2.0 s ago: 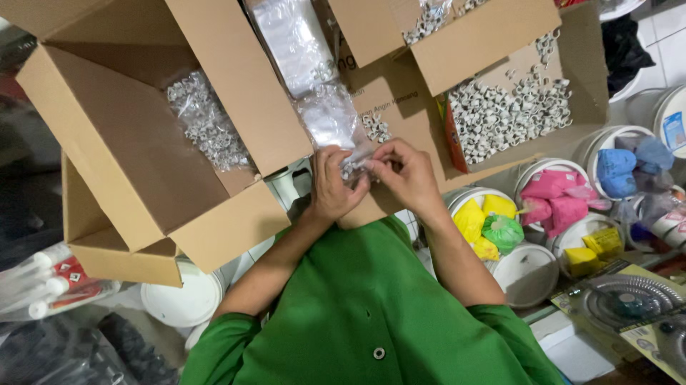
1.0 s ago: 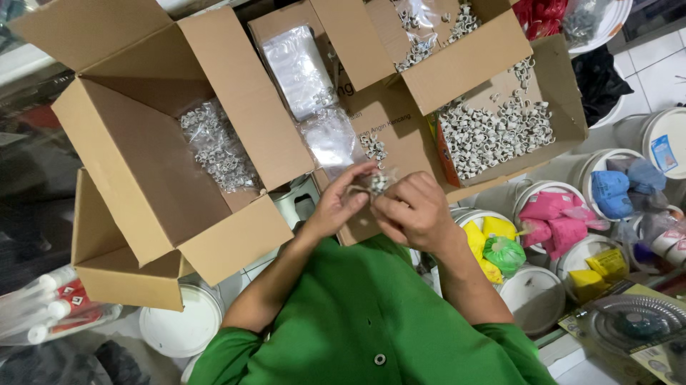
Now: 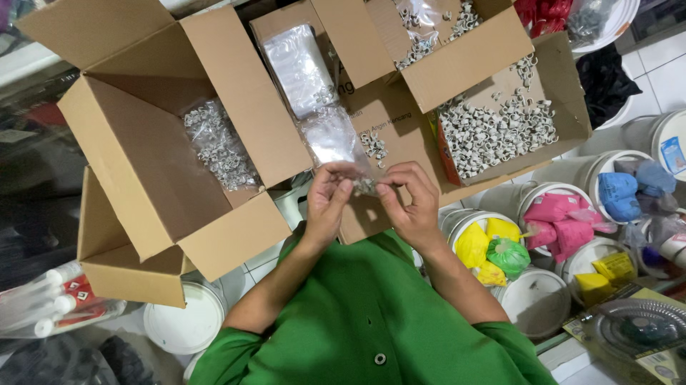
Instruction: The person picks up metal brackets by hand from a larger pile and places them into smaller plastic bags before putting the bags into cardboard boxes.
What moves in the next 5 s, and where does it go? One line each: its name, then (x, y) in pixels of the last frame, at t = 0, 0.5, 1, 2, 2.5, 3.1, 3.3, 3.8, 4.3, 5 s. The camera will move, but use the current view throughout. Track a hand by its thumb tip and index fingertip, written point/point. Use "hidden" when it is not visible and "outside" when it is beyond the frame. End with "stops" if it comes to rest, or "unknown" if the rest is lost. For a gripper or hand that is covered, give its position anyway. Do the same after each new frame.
small clear bag filled with clips: (363, 182) (360, 190) (360, 201) (247, 217) (207, 215) (218, 191) (221, 189) (225, 158) (206, 110) (209, 89)
left hand: (348, 181)/(353, 171) (340, 178)/(348, 181) (343, 199)/(339, 190) (221, 225)/(216, 222) (204, 232)/(195, 195) (206, 208)/(207, 182) (209, 203)/(213, 179) (198, 175)/(196, 143) (169, 135)/(131, 91) (157, 124)/(125, 74)
right hand: (380, 185)/(386, 181) (386, 189)/(382, 184) (380, 198)/(378, 181) (274, 222)/(274, 220) (236, 212)/(242, 196) (230, 205)/(241, 165) (231, 205)/(244, 160) (246, 167)/(249, 145) (222, 107)/(223, 99) (222, 96)/(215, 90)

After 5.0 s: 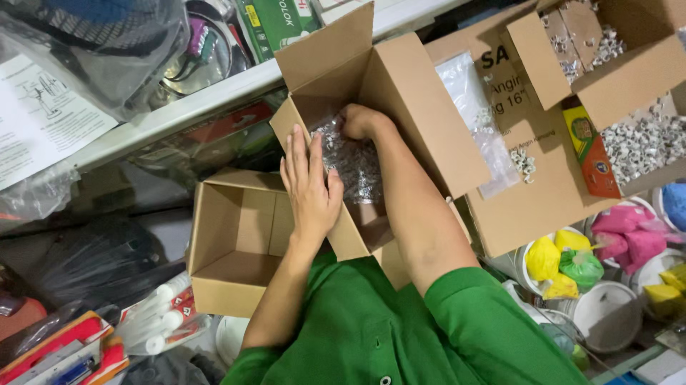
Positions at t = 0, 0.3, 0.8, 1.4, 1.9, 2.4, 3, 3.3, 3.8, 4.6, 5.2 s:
left hand: (332, 174)/(315, 133) (332, 175)/(315, 135) (334, 173)/(316, 133) (387, 220)/(384, 185) (552, 299)/(572, 271) (565, 244)/(578, 203) (554, 182)/(552, 157) (549, 170)/(551, 159) (544, 166)/(545, 161) (556, 171)/(552, 165) (548, 169)/(553, 157)
right hand: (348, 136)/(339, 130) (339, 130)/(338, 113) (348, 137)/(353, 130) (439, 254)/(429, 218) (535, 271)/(533, 251) (571, 217)/(572, 201) (563, 180)/(565, 158) (570, 191)/(576, 179) (559, 193)/(564, 168) (568, 197)/(572, 191) (571, 195)/(579, 189)

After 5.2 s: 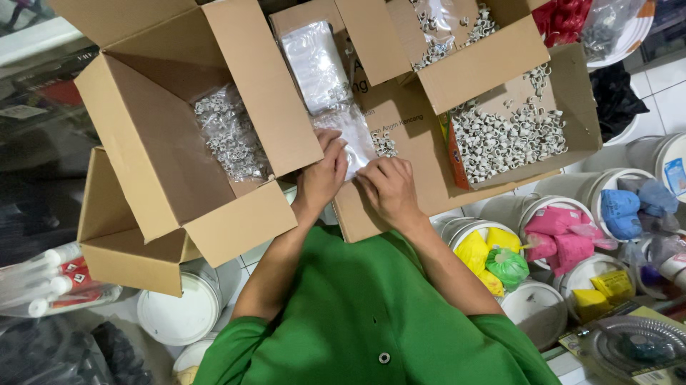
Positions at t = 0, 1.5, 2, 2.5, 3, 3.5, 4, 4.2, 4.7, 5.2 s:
small clear plastic bag: (354, 150) (385, 176) (380, 177) (372, 175) (371, 173) (371, 177) (373, 182) (368, 185) stops
left hand: (342, 152)/(344, 140) (345, 163)/(347, 154) (360, 174)/(366, 178) (350, 171)/(357, 176) (352, 173)/(361, 183) (355, 176)/(362, 183) (360, 183)/(366, 181) (351, 176)/(358, 179) (343, 171)/(354, 177) (341, 171)/(356, 177)
right hand: (359, 180)/(362, 173) (417, 164)/(418, 160) (407, 161)/(413, 148) (386, 178)/(397, 160) (387, 171)/(402, 159) (388, 171)/(398, 153) (390, 170)/(401, 149) (386, 174)/(397, 153) (385, 173)/(390, 159) (391, 166)/(390, 165)

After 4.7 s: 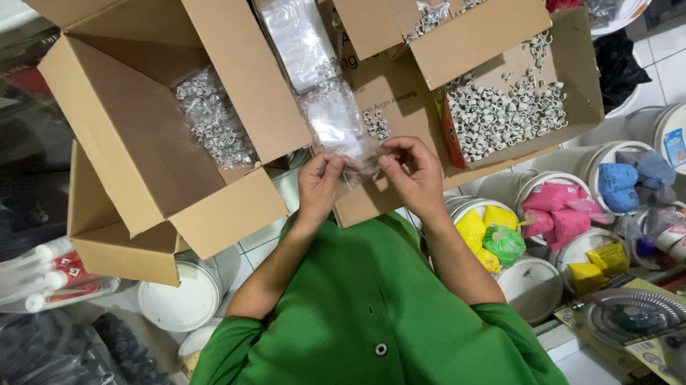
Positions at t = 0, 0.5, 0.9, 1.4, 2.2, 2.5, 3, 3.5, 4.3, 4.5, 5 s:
pinch of small white clips: hidden hidden hidden hidden hidden hidden hidden (385, 128) (402, 133) (387, 153) (367, 164)
left hand: (338, 159)/(350, 164) (337, 159)/(352, 164) (332, 155)/(349, 165) (333, 156)/(349, 164) (365, 186)/(364, 142) (359, 188)/(358, 160) (357, 181)/(346, 159) (364, 176)/(355, 154) (364, 176)/(353, 151) stops
right hand: (382, 160)/(387, 145) (387, 151)/(387, 150) (388, 150)/(398, 143) (385, 157)/(386, 146) (367, 202)/(365, 179) (372, 189)/(372, 182) (397, 131)/(398, 112) (387, 132)/(389, 120) (407, 133)/(404, 126) (393, 154)/(390, 145) (378, 168)/(374, 155)

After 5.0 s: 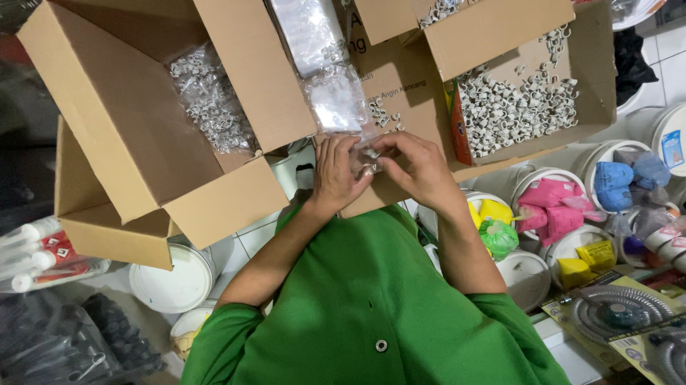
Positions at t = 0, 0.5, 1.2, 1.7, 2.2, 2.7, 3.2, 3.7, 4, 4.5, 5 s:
pinch of small white clips: hidden (396, 119) (395, 133) (373, 150) hidden hidden hidden hidden hidden hidden hidden
pinch of small white clips: hidden hidden hidden hidden (388, 137) (386, 134) (389, 144) (367, 157) hidden hidden hidden
right hand: (382, 160)/(379, 145) (405, 135)/(401, 110) (399, 136)/(401, 127) (380, 152)/(383, 145) (410, 127)/(405, 116) (386, 139)/(390, 126) (396, 145)/(397, 140) (380, 159)/(375, 146) (402, 131)/(396, 119) (387, 127)/(390, 112) (394, 126)/(395, 114)

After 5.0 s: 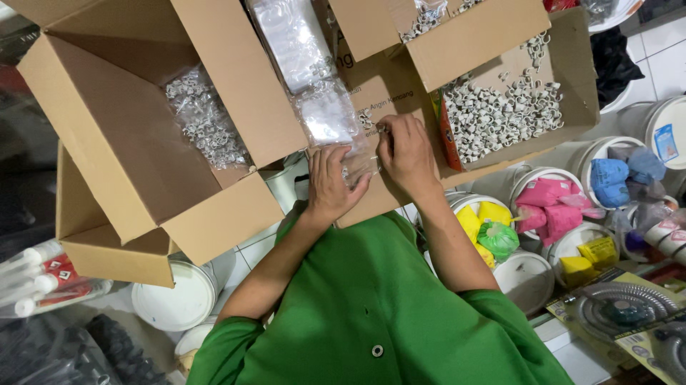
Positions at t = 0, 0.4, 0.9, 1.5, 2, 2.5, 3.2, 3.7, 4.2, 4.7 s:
pinch of small white clips: (382, 128) (385, 131) (397, 134) (371, 162) (360, 166) hidden hidden hidden hidden hidden
pinch of small white clips: hidden hidden hidden hidden hidden (366, 122) (375, 127) (388, 134) (373, 151) hidden
right hand: (384, 135)/(384, 123) (383, 134)/(388, 126) (394, 138)/(398, 129) (377, 163)/(374, 155) (374, 160)/(367, 150) (372, 133)/(369, 110) (374, 133)/(376, 122) (393, 133)/(390, 126) (377, 154)/(376, 144) (377, 136)/(369, 113)

